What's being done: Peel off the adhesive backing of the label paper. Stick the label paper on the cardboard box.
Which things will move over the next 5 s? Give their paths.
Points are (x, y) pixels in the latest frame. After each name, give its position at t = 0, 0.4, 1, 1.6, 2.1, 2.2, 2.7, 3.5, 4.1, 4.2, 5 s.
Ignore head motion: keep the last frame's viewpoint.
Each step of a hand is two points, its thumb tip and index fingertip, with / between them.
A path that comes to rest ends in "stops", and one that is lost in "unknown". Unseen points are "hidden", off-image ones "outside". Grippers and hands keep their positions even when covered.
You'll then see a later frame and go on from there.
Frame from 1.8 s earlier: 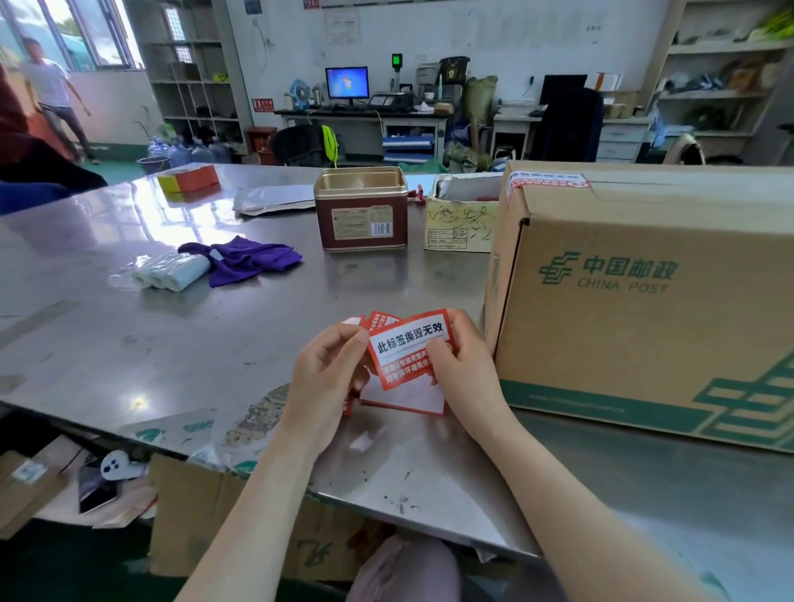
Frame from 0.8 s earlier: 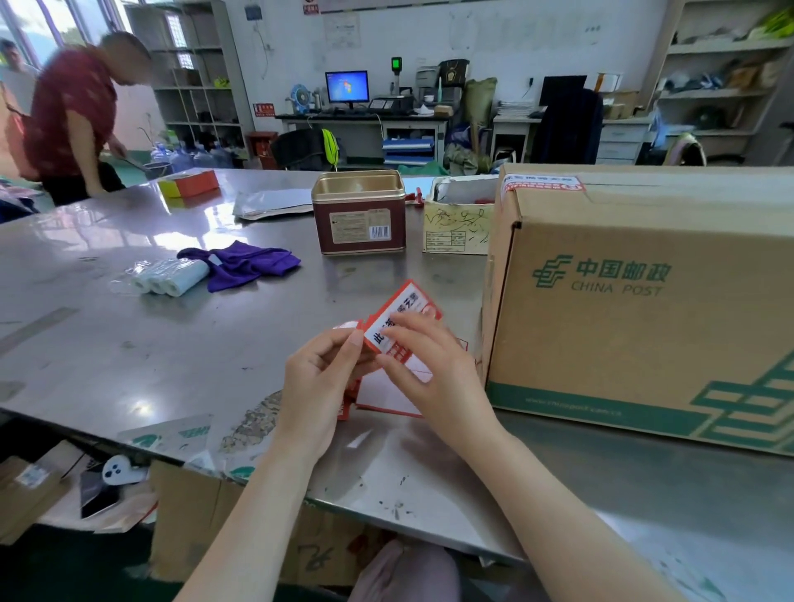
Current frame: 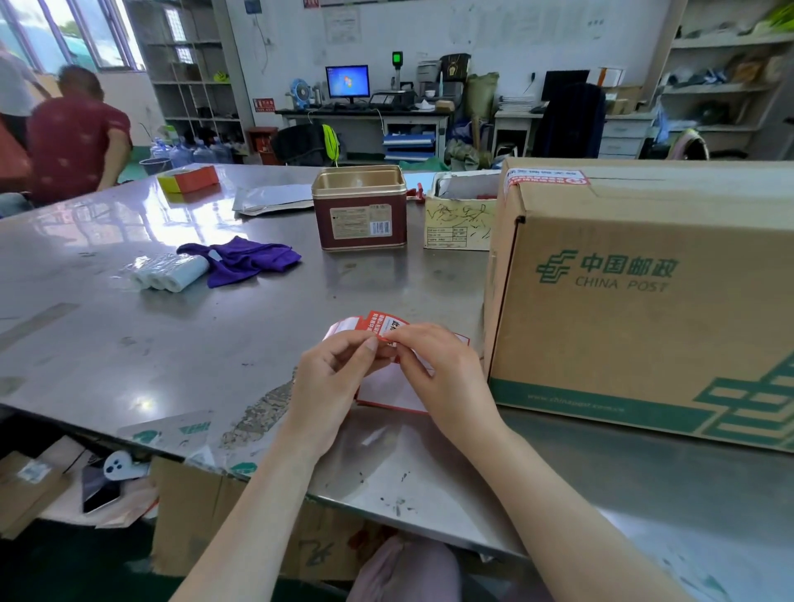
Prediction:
red and white seal label: (387, 343) (385, 345) (393, 345) (382, 338) (379, 350) (383, 352) (405, 344) (417, 338) (388, 324) (386, 323) (450, 195)
white backing paper: hidden hidden hidden (357, 333) (360, 350) (365, 355) (383, 367) (402, 375) stops
left hand: (373, 340)/(391, 335) (373, 341)/(389, 342) (388, 346)/(402, 345) (331, 329)/(340, 337) (335, 341)/(360, 335) (348, 346)/(367, 339) (365, 360)/(373, 354) (390, 349)/(384, 337) (343, 325)/(345, 325) (340, 323)/(341, 326) (397, 192)/(408, 220)
right hand: (400, 348)/(385, 333) (399, 349)/(385, 335) (392, 341)/(386, 342) (402, 341)/(399, 356) (398, 346)/(398, 364) (396, 344)/(393, 361) (437, 311)/(426, 320) (401, 330)/(415, 317) (416, 315)/(426, 292) (417, 316)/(415, 311) (489, 136)/(499, 203)

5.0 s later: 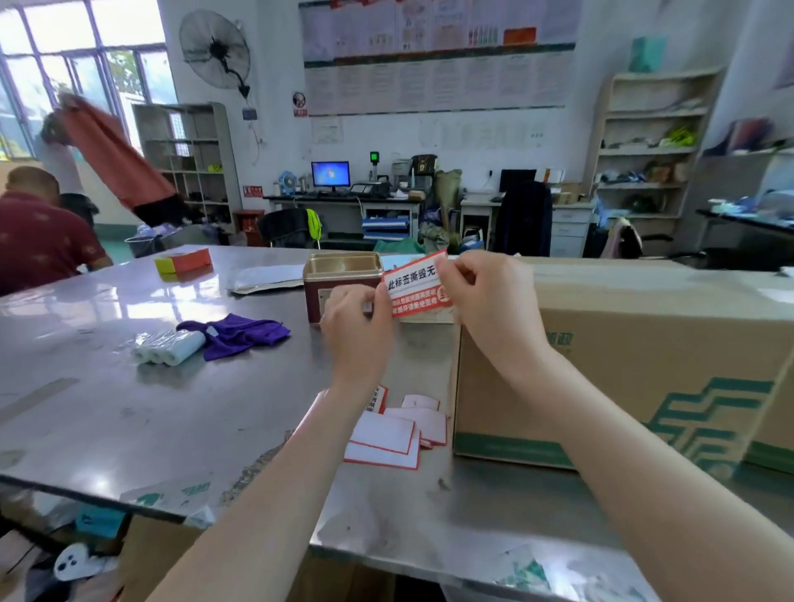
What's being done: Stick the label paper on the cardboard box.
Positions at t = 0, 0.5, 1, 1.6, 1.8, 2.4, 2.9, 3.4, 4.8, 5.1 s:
red and white seal label: (417, 285) (534, 239) (540, 257) (541, 268) (543, 268) (548, 266) (550, 273) hidden (545, 273) (545, 273)
left hand: (379, 282)/(387, 302) (491, 227)/(484, 257) (482, 259)/(490, 267) (491, 260)/(492, 273) (507, 264)/(500, 272) (530, 272)/(513, 288) (537, 276)/(518, 279) (630, 285)/(599, 279) (537, 283)/(512, 297) (534, 284)/(511, 298)
right hand: (439, 252)/(450, 293) (566, 220)/(569, 251) (575, 240)/(574, 262) (571, 248)/(575, 265) (571, 247)/(573, 265) (576, 243)/(577, 268) (623, 223)/(619, 260) (672, 231)/(653, 258) (616, 285)/(574, 287) (621, 292)/(580, 294)

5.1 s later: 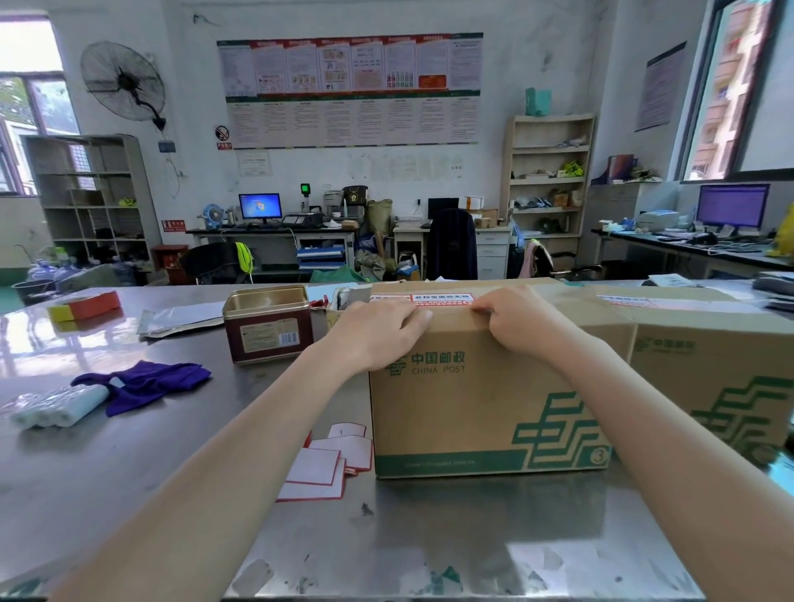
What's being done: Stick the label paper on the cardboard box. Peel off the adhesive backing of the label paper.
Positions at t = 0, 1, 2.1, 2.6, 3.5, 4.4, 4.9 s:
red and white seal label: hidden (287, 435) (287, 400) (300, 405) (301, 412) (302, 420) (301, 420)
left hand: (428, 310)/(414, 324) (264, 428)/(262, 414) (260, 390)/(261, 391) (279, 400)/(287, 397) (293, 411)/(305, 418) stops
right hand: (499, 312)/(471, 315) (312, 430)/(290, 415) (298, 417)/(309, 385) (319, 406)/(318, 392) (309, 418)/(303, 406) stops

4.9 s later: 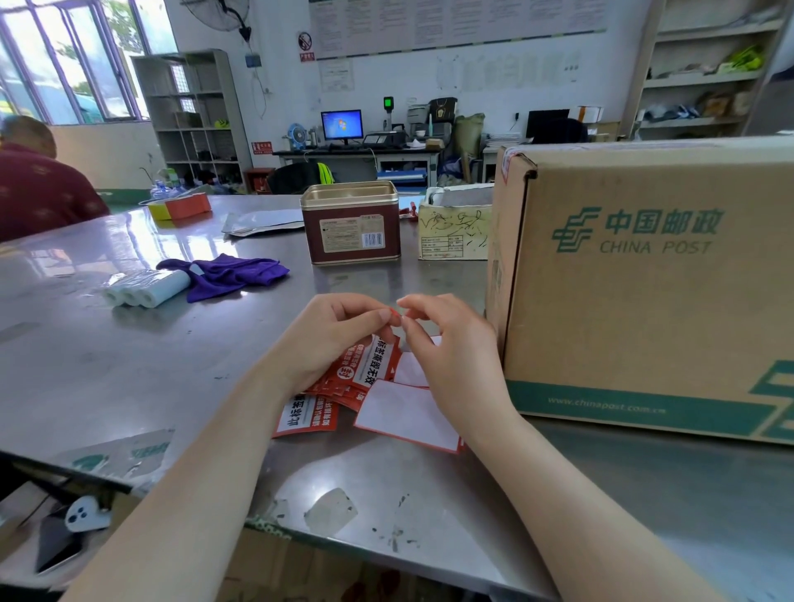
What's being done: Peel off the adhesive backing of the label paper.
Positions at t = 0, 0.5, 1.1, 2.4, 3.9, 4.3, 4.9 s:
red and white seal label: (395, 319) (401, 323) (400, 323) (406, 320) (411, 310) stops
left hand: (390, 310)/(406, 323) (398, 314)/(411, 328) (396, 315)/(414, 322) (404, 317)/(420, 318) (313, 308)/(310, 298) (410, 312)/(388, 315) (411, 317)/(385, 306)
right hand: (405, 314)/(396, 300) (409, 312)/(397, 313) (403, 319)/(398, 313) (410, 304)/(405, 297) (437, 280)/(427, 263) (431, 285)/(431, 266) (428, 283)/(424, 284)

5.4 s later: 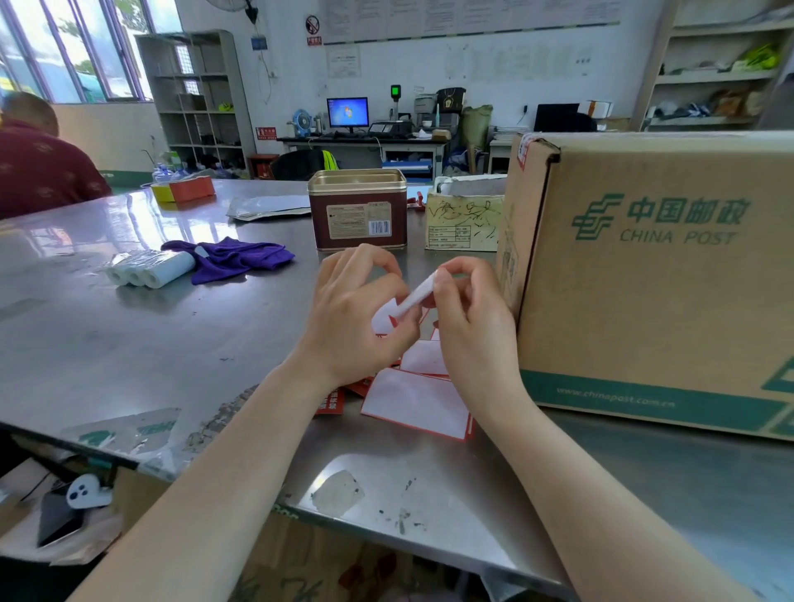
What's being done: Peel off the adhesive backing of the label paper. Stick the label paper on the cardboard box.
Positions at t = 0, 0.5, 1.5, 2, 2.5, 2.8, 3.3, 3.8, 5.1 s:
red and white seal label: (416, 297) (371, 271) (648, 24) (778, 122) (728, 154) (730, 157) (739, 160) (754, 153) (721, 156)
left hand: (415, 297)/(400, 303) (335, 246)/(361, 264) outside/(596, 53) (696, 112)/(693, 123) (697, 103)/(695, 120) (714, 92)/(706, 94) (743, 113)/(721, 137) outside/(732, 159) outside
right hand: (442, 270)/(437, 271) (425, 272)/(425, 269) outside outside outside outside outside outside outside

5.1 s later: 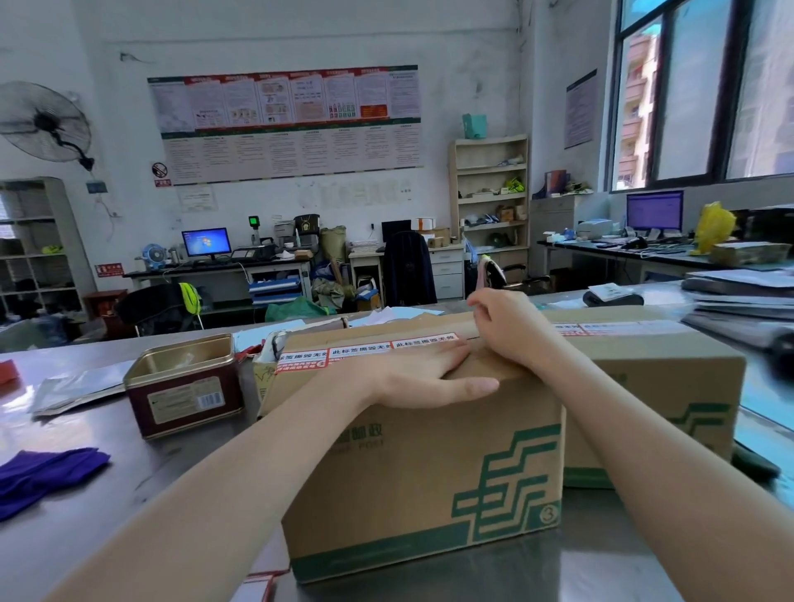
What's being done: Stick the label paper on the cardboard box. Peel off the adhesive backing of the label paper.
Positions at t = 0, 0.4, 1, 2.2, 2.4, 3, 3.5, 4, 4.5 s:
red and white seal label: hidden hidden hidden (155, 567) (161, 563) (151, 552) (141, 563) (145, 570) (169, 597)
left hand: (494, 383)/(473, 344) (457, 390)/(426, 346) (394, 395)/(375, 384) (158, 578)/(150, 541) (145, 569)/(137, 545) (105, 563)/(130, 565) (110, 566)/(95, 558) (105, 565)/(104, 565) (120, 583)/(133, 598)
right hand: (479, 308)/(465, 300) (466, 339)/(444, 354) (438, 366)/(409, 373) (165, 577)/(180, 534) outside/(163, 539) (179, 551)/(175, 549) (185, 536)/(155, 554) (172, 537)/(180, 513) (195, 511)/(192, 527)

